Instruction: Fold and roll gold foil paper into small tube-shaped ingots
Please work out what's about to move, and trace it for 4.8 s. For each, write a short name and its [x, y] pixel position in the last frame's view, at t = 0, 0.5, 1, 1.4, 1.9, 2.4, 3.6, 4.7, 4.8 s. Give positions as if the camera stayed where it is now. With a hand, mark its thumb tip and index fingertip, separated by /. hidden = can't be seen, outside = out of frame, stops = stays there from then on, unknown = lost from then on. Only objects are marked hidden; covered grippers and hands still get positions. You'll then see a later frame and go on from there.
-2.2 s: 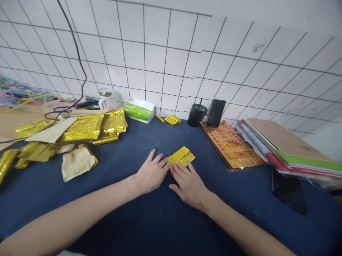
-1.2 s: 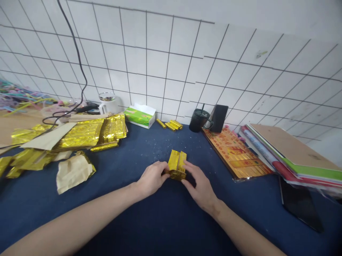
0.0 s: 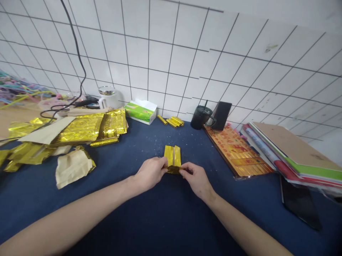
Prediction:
folded gold foil sheet: [173, 159] [172, 161] [172, 162] [172, 162] [172, 161] [172, 162] [170, 163] [171, 165] [177, 168]
left hand: [165, 170]/[165, 171] [163, 173]/[165, 176] [164, 172]/[166, 171] [163, 172]/[165, 167] [164, 172]/[164, 163] [162, 172]/[166, 162] [175, 205]/[174, 176] [174, 203]/[170, 176] [173, 195]/[170, 176]
right hand: [181, 172]/[179, 172] [179, 176]/[176, 175] [180, 175]/[178, 175] [181, 175]/[178, 171] [182, 175]/[179, 167] [179, 175]/[174, 172] [183, 176]/[178, 174] [175, 194]/[171, 184] [175, 195]/[170, 189]

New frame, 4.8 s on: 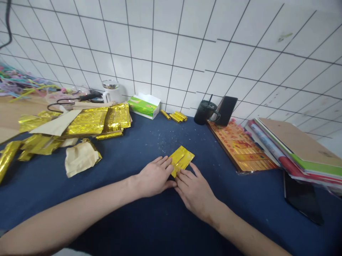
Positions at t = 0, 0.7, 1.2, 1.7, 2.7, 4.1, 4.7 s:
folded gold foil sheet: [180, 161] [182, 161] [182, 162] [183, 163] [183, 164] [185, 164] [186, 171]
left hand: [176, 186]/[173, 169] [176, 179]/[173, 168] stops
right hand: [178, 186]/[173, 181] [179, 173]/[175, 162] [174, 182]/[173, 165] [174, 192]/[170, 176] [171, 204]/[171, 183] [167, 209]/[169, 176] [164, 221]/[167, 175]

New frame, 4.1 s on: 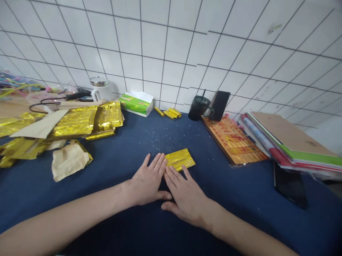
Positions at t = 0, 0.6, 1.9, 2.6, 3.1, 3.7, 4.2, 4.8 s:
folded gold foil sheet: [179, 161] [180, 167] [177, 180] [177, 182] [172, 173] stops
left hand: [171, 195]/[168, 163] [164, 174]/[171, 160] [169, 177]/[172, 168] [167, 175]/[174, 166] [165, 172]/[169, 164] [164, 173]/[169, 165] [165, 172]/[169, 165] [164, 174]/[173, 162]
right hand: [162, 207]/[163, 174] [158, 219]/[161, 172] [172, 180]/[174, 168] [174, 192]/[174, 166] [171, 185]/[171, 161] [170, 190]/[168, 163] [178, 189]/[175, 165] [175, 186]/[173, 161]

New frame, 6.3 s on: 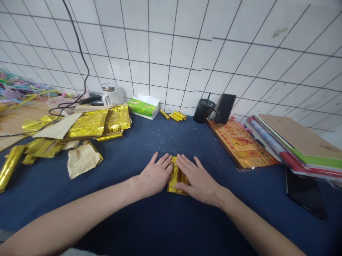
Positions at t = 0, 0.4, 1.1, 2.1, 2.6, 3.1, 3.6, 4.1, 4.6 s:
folded gold foil sheet: [178, 176] [179, 176] [175, 169] [175, 165] [175, 161] stops
left hand: [170, 174]/[175, 164] [171, 175]/[175, 164] [166, 170]/[173, 164] [172, 185]/[176, 169] [170, 171]/[169, 171] [168, 167]/[177, 163] [169, 168]/[177, 167] stops
right hand: [177, 184]/[175, 160] [187, 184]/[184, 164] [182, 178]/[181, 158] [184, 177]/[178, 178] [184, 168]/[181, 169] [183, 166]/[181, 160] [183, 167]/[181, 163] [184, 167]/[182, 157] [183, 170]/[179, 160]

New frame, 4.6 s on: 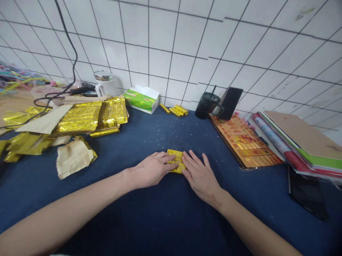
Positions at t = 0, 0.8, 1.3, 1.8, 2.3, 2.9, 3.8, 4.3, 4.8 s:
left hand: [169, 170]/[178, 167] [172, 190]/[178, 165] [173, 194]/[179, 163] [169, 213]/[178, 171] [172, 220]/[176, 173] [172, 216]/[177, 173] [178, 201]/[178, 162] stops
right hand: [184, 170]/[180, 158] [179, 185]/[181, 159] [175, 194]/[175, 164] stops

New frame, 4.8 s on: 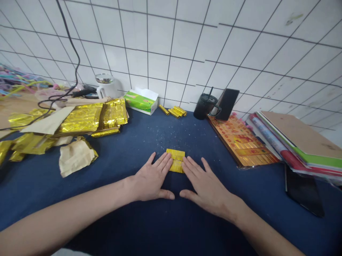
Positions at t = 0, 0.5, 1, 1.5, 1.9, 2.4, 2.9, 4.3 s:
right hand: [180, 196]/[178, 168] [184, 164]/[186, 168] [184, 162]/[183, 167] [186, 162]/[182, 153] [186, 165]/[176, 156] [171, 188]/[178, 162] [172, 210]/[167, 171] [163, 213]/[164, 173]

